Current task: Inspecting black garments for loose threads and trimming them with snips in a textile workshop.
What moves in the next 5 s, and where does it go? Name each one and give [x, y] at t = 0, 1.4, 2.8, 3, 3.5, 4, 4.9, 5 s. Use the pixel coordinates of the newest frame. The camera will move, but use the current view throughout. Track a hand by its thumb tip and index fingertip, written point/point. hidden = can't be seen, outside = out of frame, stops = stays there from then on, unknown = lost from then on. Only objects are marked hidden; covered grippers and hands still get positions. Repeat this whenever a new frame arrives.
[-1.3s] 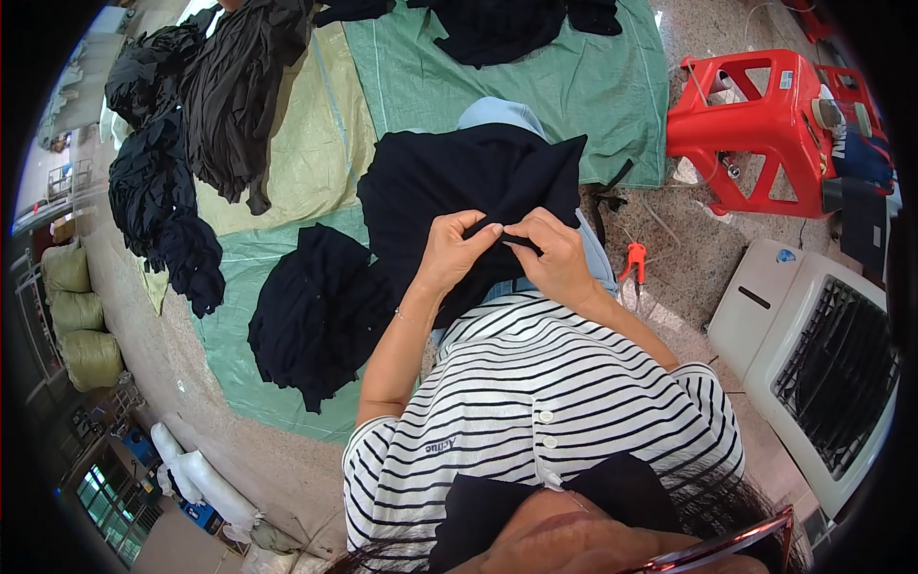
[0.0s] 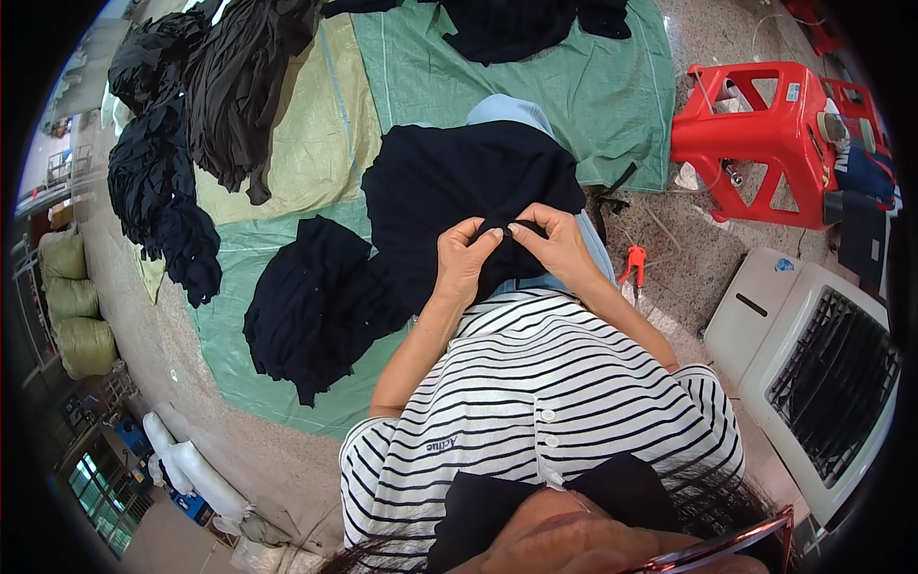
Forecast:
black buttoned garment: [466, 189] [317, 316] stops
black buttoned garment: hidden [487, 205] [424, 114] [424, 129] [469, 197] [500, 214] [486, 219] [486, 220]
left hand: [498, 232]/[499, 234] [448, 214]/[427, 182] [393, 241]/[392, 193] [302, 244]/[285, 216] [420, 358]/[418, 342] [496, 143]/[499, 137] [486, 159]/[487, 160] [491, 161]/[487, 161]
right hand: [508, 229]/[510, 225] [565, 146]/[562, 114] unknown

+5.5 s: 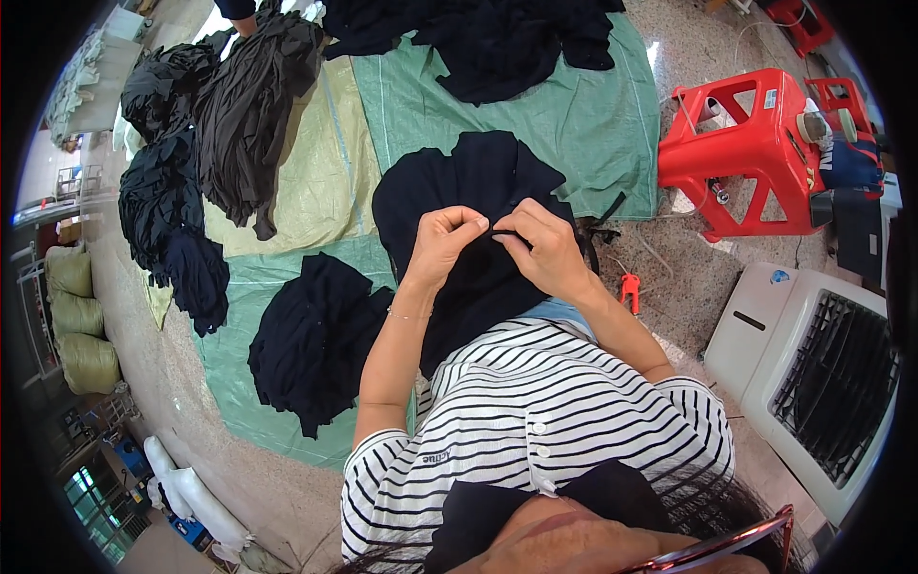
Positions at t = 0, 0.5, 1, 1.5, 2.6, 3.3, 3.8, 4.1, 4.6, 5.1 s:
black buttoned garment: [476, 244] [471, 223] [469, 223] stops
left hand: [485, 219]/[487, 226] [489, 232]/[489, 241] [493, 249]/[490, 243] [489, 238]/[490, 240] [502, 228]/[503, 232] [525, 232]/[513, 222] [511, 211]/[499, 229] [509, 222]/[505, 231] [508, 227]/[504, 236] [507, 239]/[500, 241]
right hand: [503, 237]/[505, 227] [503, 246]/[505, 236] [505, 244]/[505, 234] [499, 236]/[501, 236] [489, 271]/[496, 263] [540, 204]/[529, 213] [511, 256]/[527, 242] [524, 257]/[529, 246] [518, 248]/[522, 237] [521, 250]/[520, 239]

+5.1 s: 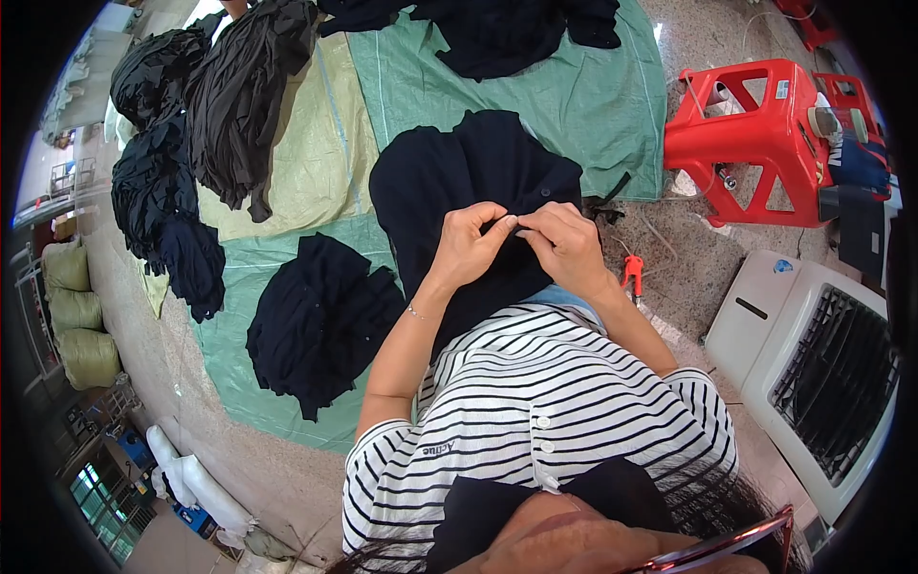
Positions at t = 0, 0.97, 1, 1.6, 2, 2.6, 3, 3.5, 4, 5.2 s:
left hand: [513, 219]/[504, 221] [507, 228]/[507, 232] [506, 226]/[507, 231] [535, 194]/[530, 212] [524, 208]/[522, 211] [524, 207]/[516, 219] [513, 227]/[501, 238] [516, 237]/[493, 239] [510, 239]/[494, 244] [466, 235]/[476, 204]
right hand: [527, 231]/[527, 220] [517, 220]/[520, 226] [516, 220]/[521, 226] [514, 241]/[521, 239] [522, 259]/[533, 244] [533, 238]/[534, 228] [527, 244]/[531, 231] [527, 242]/[526, 227] [519, 229]/[521, 230] [629, 239]/[643, 167]

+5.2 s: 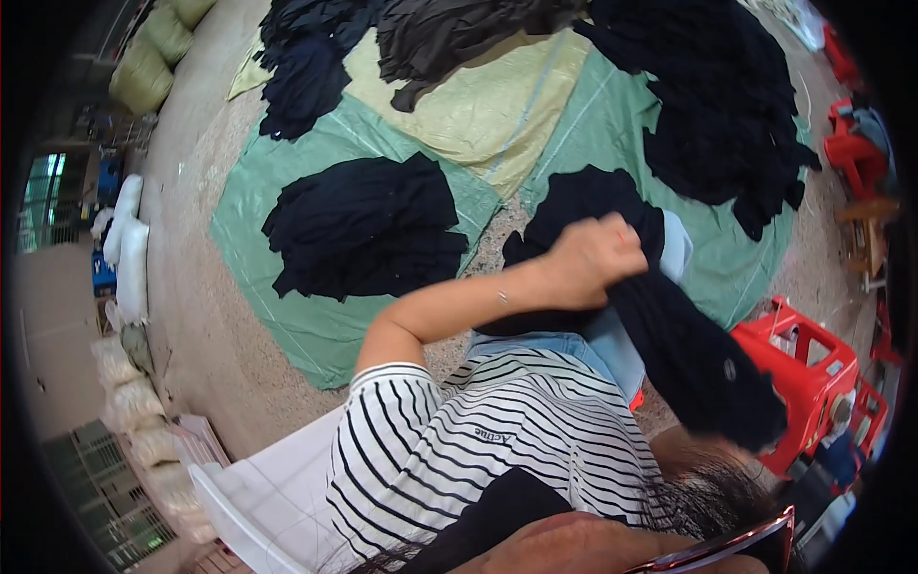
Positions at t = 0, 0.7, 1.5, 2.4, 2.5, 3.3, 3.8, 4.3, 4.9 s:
black buttoned garment: [617, 265] [373, 227] [372, 221] [314, 240] [310, 245] [623, 277] [622, 285] [629, 377] [623, 286]
left hand: [602, 281]/[635, 269] [357, 170]/[338, 152] [429, 244]/[429, 193] [216, 270]/[212, 259] [214, 271]/[208, 262] [589, 321]/[615, 293] [602, 356]/[616, 334] [588, 396]/[589, 372] [637, 303]/[629, 304]
right hand: [705, 377]/[747, 342] [630, 308]/[633, 285] [618, 363]/[625, 347] [608, 343]/[612, 324] [607, 341]/[611, 322] [683, 395]/[693, 389] [708, 340]/[709, 327] [775, 430]/[788, 430] [598, 330]/[622, 332]

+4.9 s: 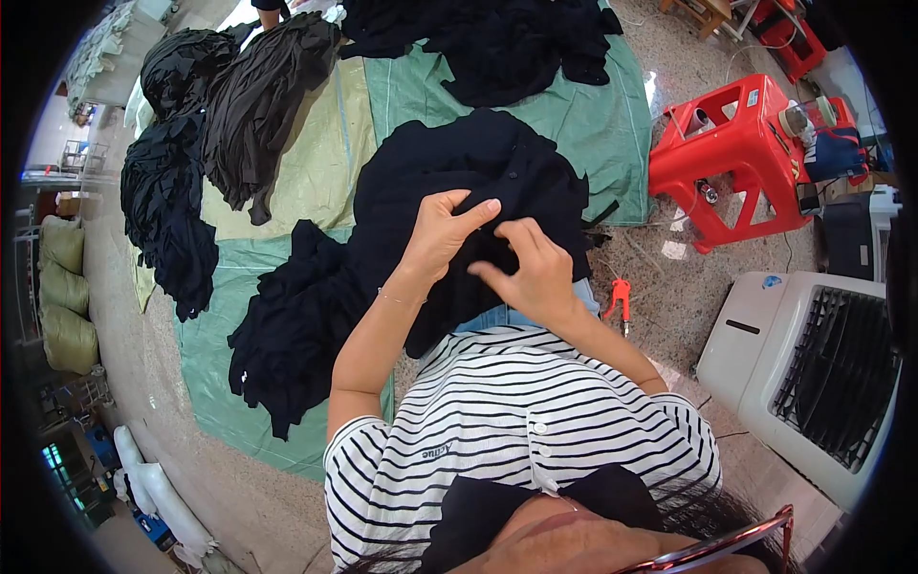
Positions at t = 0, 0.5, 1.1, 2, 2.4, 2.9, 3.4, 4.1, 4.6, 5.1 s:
left hand: [496, 203]/[493, 211] [496, 223]/[486, 242] [493, 248]/[470, 262] [493, 265]/[494, 268] [487, 239]/[488, 259] [495, 237]/[492, 242] [495, 255]/[494, 260] [501, 272]/[492, 264] [498, 265]/[499, 269] [513, 246]/[510, 258]
right hand: [484, 254]/[505, 238] [506, 254]/[507, 242] [508, 259]/[506, 249] [505, 255]/[506, 254] [492, 275]/[496, 268] [503, 282]/[514, 265] [511, 266]/[516, 257] [512, 266]/[512, 258] [506, 253]/[504, 256] [487, 290]/[491, 279]

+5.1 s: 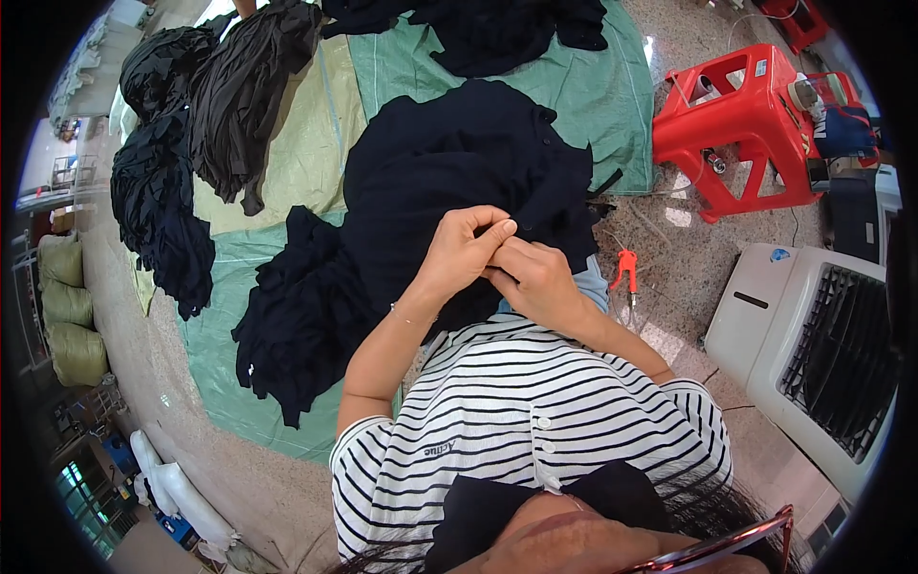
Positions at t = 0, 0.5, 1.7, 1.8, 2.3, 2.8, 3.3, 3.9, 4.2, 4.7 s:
left hand: [514, 225]/[512, 237] [500, 219]/[505, 219] [507, 239]/[504, 245] [506, 242]/[503, 245] [511, 260]/[507, 249] [492, 247]/[496, 247] [493, 235]/[499, 241] [500, 250]/[501, 255] [499, 248]/[504, 255] [488, 233]/[492, 237]
right hand: [488, 273]/[492, 261] [521, 252]/[522, 242] [516, 248]/[520, 237] [516, 248]/[520, 236] [519, 248]/[522, 239] [515, 262]/[517, 250] [513, 254]/[514, 242] [514, 261]/[517, 250] [510, 258]/[514, 245] [511, 281]/[514, 265]

